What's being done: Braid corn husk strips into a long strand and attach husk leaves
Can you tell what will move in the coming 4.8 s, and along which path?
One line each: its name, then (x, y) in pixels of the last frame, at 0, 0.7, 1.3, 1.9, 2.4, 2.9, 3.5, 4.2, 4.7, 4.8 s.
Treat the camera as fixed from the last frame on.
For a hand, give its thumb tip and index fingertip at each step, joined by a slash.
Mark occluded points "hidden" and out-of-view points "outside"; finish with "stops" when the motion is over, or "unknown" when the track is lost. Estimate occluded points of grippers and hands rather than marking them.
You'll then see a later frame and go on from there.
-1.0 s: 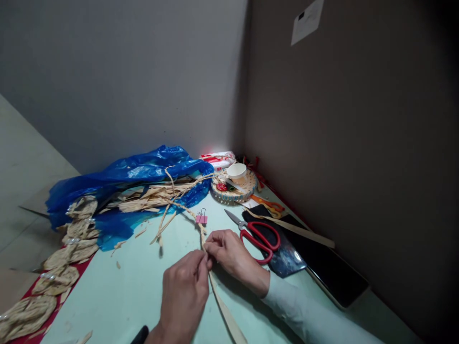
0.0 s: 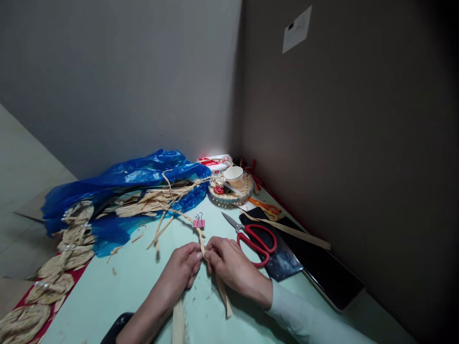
braided corn husk strand: (201, 242) (200, 242) (197, 243) (197, 245) (198, 244) (198, 246) (199, 247) (199, 246) (196, 249) (197, 250)
left hand: (208, 251)/(203, 259) (208, 252)/(195, 266) (206, 255)/(197, 269) (204, 257)/(195, 277) (196, 266)/(200, 283) (197, 262)/(200, 271) (204, 260)/(197, 275) (207, 262)/(200, 274) (203, 261)/(199, 278) (204, 263)/(199, 280)
right hand: (208, 253)/(206, 261) (208, 264)/(206, 271) (198, 271)/(198, 272) (203, 257)/(207, 272) (205, 259)/(207, 277) (202, 259)/(203, 274) (210, 265)/(208, 280) (209, 294)/(199, 286) (196, 265)/(202, 277) (198, 267)/(206, 282)

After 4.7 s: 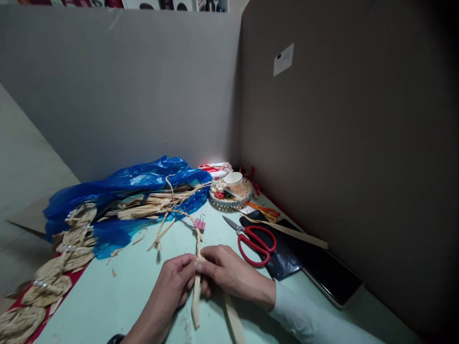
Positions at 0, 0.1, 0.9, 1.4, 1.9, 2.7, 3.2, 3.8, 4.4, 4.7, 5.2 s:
left hand: (206, 256)/(201, 275) (206, 258)/(201, 277) (201, 271)/(208, 281) (204, 257)/(203, 268) (208, 262)/(200, 277) (204, 264)/(201, 278) (206, 260)/(203, 276) (209, 265)/(211, 276) (200, 268)/(202, 284) (203, 284)/(212, 294) (214, 311)/(230, 310)
right hand: (199, 260)/(205, 273) (201, 264)/(208, 279) (206, 263)/(211, 277) (204, 262)/(207, 275) (213, 264)/(215, 276) (210, 265)/(210, 280) (208, 285)/(201, 281) (203, 264)/(203, 280) (209, 268)/(208, 275) (206, 267)/(206, 276) (203, 274)/(205, 271)

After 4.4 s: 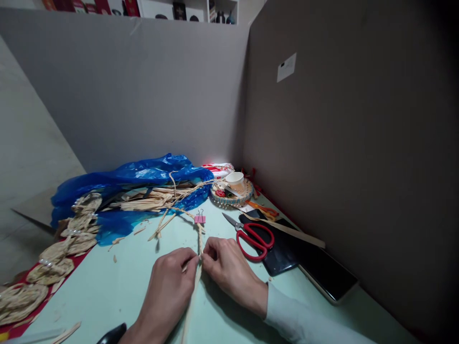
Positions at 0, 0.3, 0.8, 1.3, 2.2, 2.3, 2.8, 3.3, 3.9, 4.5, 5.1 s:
left hand: (198, 256)/(199, 272) (201, 272)/(208, 283) (210, 299)/(225, 300) (210, 261)/(208, 268) (209, 256)/(197, 270) (208, 255)/(200, 270) (204, 254)/(201, 270) (200, 260)/(200, 279) (202, 252)/(201, 258) (211, 259)/(208, 264) (209, 264)/(198, 274)
right hand: (206, 258)/(205, 264) (204, 257)/(204, 265) (201, 261)/(203, 260) (204, 258)/(204, 262) (209, 274)/(204, 275) (210, 274)/(200, 274) (206, 246)/(203, 260) (203, 256)/(201, 274) (207, 262)/(207, 275) (203, 262)/(206, 280) (215, 266)/(213, 271)

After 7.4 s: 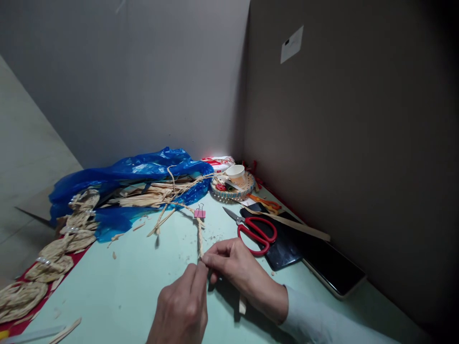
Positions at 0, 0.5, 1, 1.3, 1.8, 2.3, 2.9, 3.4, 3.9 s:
braided corn husk strand: (200, 238) (200, 240) (200, 242) (201, 241) (199, 245) (198, 246) (197, 250) (193, 245) (197, 243)
left hand: (200, 281)/(211, 278) (215, 256)/(207, 269) (207, 267)/(199, 279) (207, 269)/(201, 278) (204, 266)/(198, 276) (203, 267)/(208, 264) (210, 270)/(206, 278) (200, 264)/(199, 279) (198, 264)/(198, 282)
right hand: (203, 259)/(204, 272) (204, 262)/(200, 272) (214, 269)/(210, 279) (208, 287)/(203, 288) (201, 258)/(207, 274) (198, 265)/(199, 276) (200, 268)/(196, 286) (205, 208)/(207, 212) (195, 208)/(198, 213)

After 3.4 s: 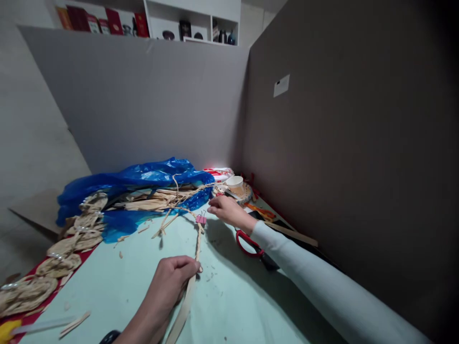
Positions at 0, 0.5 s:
right hand: (208, 213)/(210, 217) (198, 213)/(201, 218)

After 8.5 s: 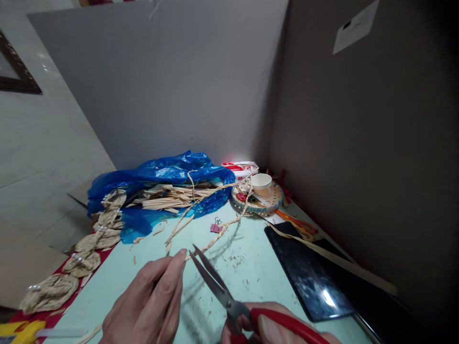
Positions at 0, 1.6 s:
braided corn husk strand: (204, 247) (195, 235)
left hand: (171, 286)/(184, 251) (172, 251)/(174, 245)

